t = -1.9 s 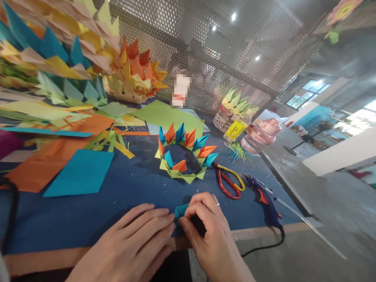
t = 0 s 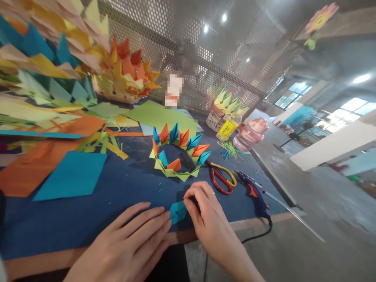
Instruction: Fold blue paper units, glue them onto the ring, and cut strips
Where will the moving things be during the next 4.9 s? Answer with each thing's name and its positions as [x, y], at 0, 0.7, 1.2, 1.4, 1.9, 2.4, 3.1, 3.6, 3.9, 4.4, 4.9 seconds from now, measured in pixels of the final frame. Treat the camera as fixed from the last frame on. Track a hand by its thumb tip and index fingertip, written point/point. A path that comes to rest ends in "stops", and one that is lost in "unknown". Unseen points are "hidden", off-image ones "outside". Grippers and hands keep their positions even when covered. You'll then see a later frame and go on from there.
blue folded paper unit: [177, 211] [188, 220] [177, 143] [182, 125] [189, 126] [188, 134] [190, 140] [189, 141] [189, 141] [187, 140] [186, 139]
dark blue hot glue gun: [256, 193] [256, 193] [259, 193] [255, 190] [270, 190] [244, 179] [228, 168] [227, 169] [227, 169] [228, 173] [229, 174]
left hand: [166, 236]/[175, 225] [167, 244]/[186, 225] [187, 157]/[174, 165] [192, 128]/[185, 129] [193, 121]/[190, 130] [195, 132]/[190, 141] [193, 142]/[189, 154] [192, 143]/[189, 154] [192, 144]/[189, 153] [192, 140]/[188, 151] [190, 139]/[185, 149]
right hand: [189, 200]/[185, 202] [191, 221]/[190, 212] [263, 199]/[261, 201] [260, 199]/[265, 208] [269, 204]/[259, 199] [234, 189]/[232, 192] [223, 177]/[220, 178] [222, 178]/[219, 175] [222, 179]/[218, 176] [223, 182]/[218, 178] [223, 184]/[217, 178]

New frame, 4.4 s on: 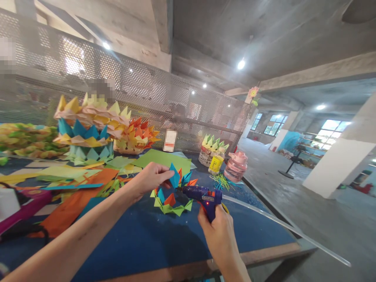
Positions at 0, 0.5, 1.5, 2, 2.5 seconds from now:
blue folded paper unit: [174, 176] [173, 176] [176, 178] [181, 180] [184, 189]
green paper ring with blue and orange spikes: [172, 196] [172, 196] [172, 196] [177, 195] [176, 206]
dark blue hot glue gun: [207, 197] [207, 198] [248, 208] [248, 216] [248, 216]
left hand: [177, 176]/[175, 184] [176, 175]/[173, 183] [180, 175]/[177, 184] [182, 177]/[171, 187] [184, 188]/[171, 195]
right hand: [204, 206]/[202, 204] [204, 207]/[201, 205] [253, 211]/[256, 219] [190, 212]/[186, 202] [177, 228]/[175, 228]

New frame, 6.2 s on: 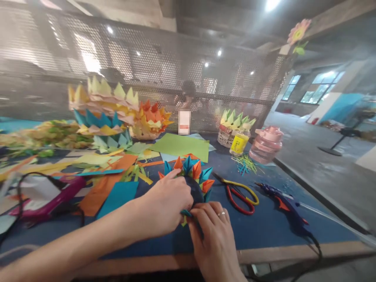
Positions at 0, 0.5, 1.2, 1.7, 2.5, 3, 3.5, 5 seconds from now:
orange folded paper unit: [190, 156] hidden hidden hidden [198, 145] [181, 139] [161, 153] [174, 145]
left hand: [183, 217]/[182, 217] [175, 210]/[178, 209] [174, 152]/[177, 149] [197, 155]/[197, 152] [201, 148]/[199, 146] [188, 136]/[186, 139] [171, 147]/[168, 151] [176, 154]/[176, 151]
right hand: [193, 217]/[189, 217] [189, 208]/[186, 210] [183, 207]/[179, 209] [226, 218]/[221, 210] [220, 220]/[216, 214] [215, 218]/[209, 213] [192, 217]/[186, 199] unknown

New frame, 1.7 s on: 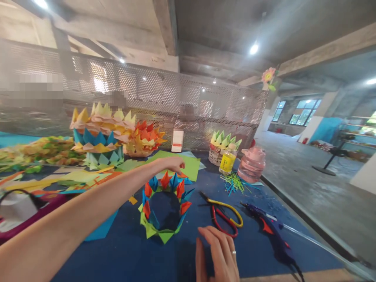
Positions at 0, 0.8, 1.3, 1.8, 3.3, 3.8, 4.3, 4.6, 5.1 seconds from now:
orange folded paper unit: hidden [184, 163] [163, 158] [143, 171] [160, 163] [138, 164] [172, 193] [173, 203] [177, 193]
dark blue hot glue gun: [271, 228] [271, 228] [271, 228] [271, 228] [271, 228] [271, 228] [271, 228] [271, 228] [266, 221]
left hand: [184, 173]/[184, 170] [187, 166]/[186, 164] [171, 155]/[170, 157] [153, 165]/[152, 169] [161, 171]/[162, 169] [144, 160]/[146, 171] [181, 185]/[185, 195] [178, 207]/[183, 207] [185, 194]/[183, 201]
right hand: [202, 240]/[198, 230] [197, 242]/[193, 235] [192, 240]/[186, 235] [169, 239]/[163, 218] unknown

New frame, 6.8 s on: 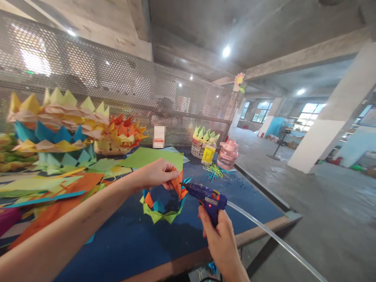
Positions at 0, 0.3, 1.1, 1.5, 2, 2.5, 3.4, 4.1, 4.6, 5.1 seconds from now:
orange folded paper unit: [177, 183] [177, 183] [176, 180] [176, 178] [174, 180] [173, 195] [171, 204] [171, 210] stops
green paper ring with blue and orange spikes: [164, 201] [164, 201] [164, 201] [164, 201] [164, 201] [164, 201] [169, 194] stops
dark blue hot glue gun: [210, 201] [210, 200] [210, 202] [211, 203] [246, 193] [244, 197] [243, 202] stops
left hand: [184, 176]/[179, 185] [184, 178]/[180, 186] [184, 175]/[179, 184] [182, 176]/[178, 182] [180, 175]/[175, 184] [176, 192]/[169, 199] [177, 198]/[175, 207] unknown
right hand: [201, 208]/[201, 215] [200, 208]/[201, 215] [201, 210]/[200, 214] [202, 212]/[202, 218] [237, 199]/[239, 205] [246, 200]/[250, 202] [175, 220]/[177, 225] [175, 216]/[177, 225] stops

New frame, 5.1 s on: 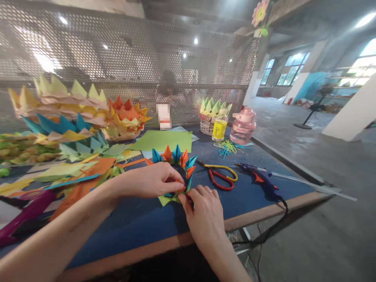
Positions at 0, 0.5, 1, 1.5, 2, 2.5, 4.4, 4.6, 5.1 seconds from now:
blue folded paper unit: hidden hidden hidden hidden [164, 190] [148, 188] hidden hidden hidden
orange folded paper unit: [179, 190] [179, 189] [180, 188] [180, 186] [180, 186] [166, 185] hidden hidden hidden
green paper ring with blue and orange spikes: [173, 177] [172, 178] [170, 177] [169, 179] [167, 178] [159, 178] [171, 136] [150, 130] [154, 128]
left hand: [183, 188]/[181, 195] [186, 188]/[183, 195] [190, 189]/[190, 190] [190, 185]/[187, 190] [148, 157]/[146, 161] [138, 150]/[138, 155] [149, 141]/[144, 139] [142, 136]/[133, 135] [154, 144]/[147, 140]
right hand: [183, 194]/[187, 204] [183, 194]/[187, 203] [184, 195]/[186, 202] [183, 196]/[185, 202] [199, 187]/[196, 178] [177, 184]/[183, 170] [181, 130]/[178, 131] [175, 132]/[171, 136] [173, 131]/[168, 132]

